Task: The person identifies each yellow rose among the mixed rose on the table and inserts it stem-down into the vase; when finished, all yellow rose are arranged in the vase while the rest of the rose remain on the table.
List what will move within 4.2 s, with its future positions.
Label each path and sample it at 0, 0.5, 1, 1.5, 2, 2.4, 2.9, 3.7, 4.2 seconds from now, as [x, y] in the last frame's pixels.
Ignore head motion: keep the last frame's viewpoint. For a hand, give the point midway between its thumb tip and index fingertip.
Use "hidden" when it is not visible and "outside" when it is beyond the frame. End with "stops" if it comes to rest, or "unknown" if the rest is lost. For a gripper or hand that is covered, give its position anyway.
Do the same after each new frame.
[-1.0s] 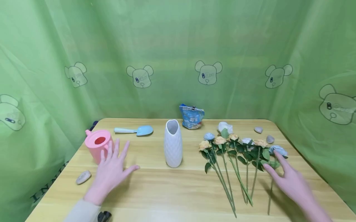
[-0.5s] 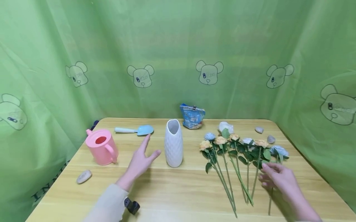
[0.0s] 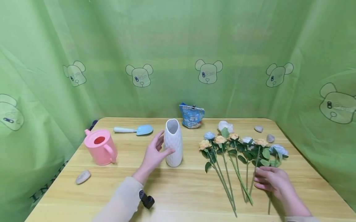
yellow rose: [258, 158] [260, 156] [257, 135] [225, 103] [183, 67] [176, 87] [168, 121] stops
right hand: [264, 169] [262, 169] [259, 151] [228, 123] [189, 94] [185, 109] [192, 125] [230, 146] [244, 157]

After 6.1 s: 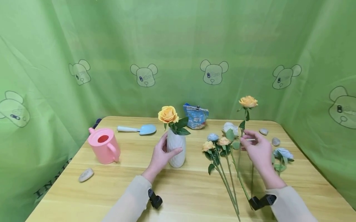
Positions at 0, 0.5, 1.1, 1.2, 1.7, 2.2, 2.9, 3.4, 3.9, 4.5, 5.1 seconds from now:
yellow rose: [244, 125] [222, 91] [207, 66] [204, 68] [184, 86] [175, 104] stops
yellow rose: [215, 163] [215, 163] [215, 163] [215, 163] [215, 163] [215, 163] [215, 163] [215, 163] [215, 163] [216, 160] [224, 129]
right hand: [250, 134] [226, 105] [206, 82] [203, 86] [191, 103] [201, 118] [224, 135] [228, 155] [226, 161] [225, 159] [232, 132]

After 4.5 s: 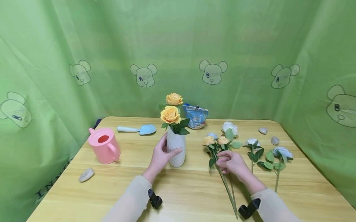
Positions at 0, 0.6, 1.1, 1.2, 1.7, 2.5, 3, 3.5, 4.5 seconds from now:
yellow rose: [216, 159] [224, 128] [231, 83] [235, 72] [214, 73] [194, 99] [188, 106] stops
yellow rose: [225, 149] [225, 149] [225, 149] [225, 149] [225, 149] [225, 149] [225, 149] [225, 149] [227, 158]
right hand: [225, 158] [231, 131] [237, 90] [236, 82] [217, 81] [199, 106] [209, 125] [234, 137] [235, 160]

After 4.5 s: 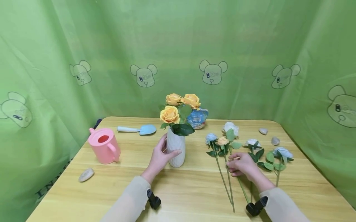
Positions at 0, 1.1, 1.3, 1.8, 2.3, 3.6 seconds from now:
yellow rose: [226, 158] [231, 130] [235, 121] [247, 90] [231, 95] [194, 122]
right hand: [235, 160] [236, 139] [237, 130] [238, 104] [224, 104] [201, 132]

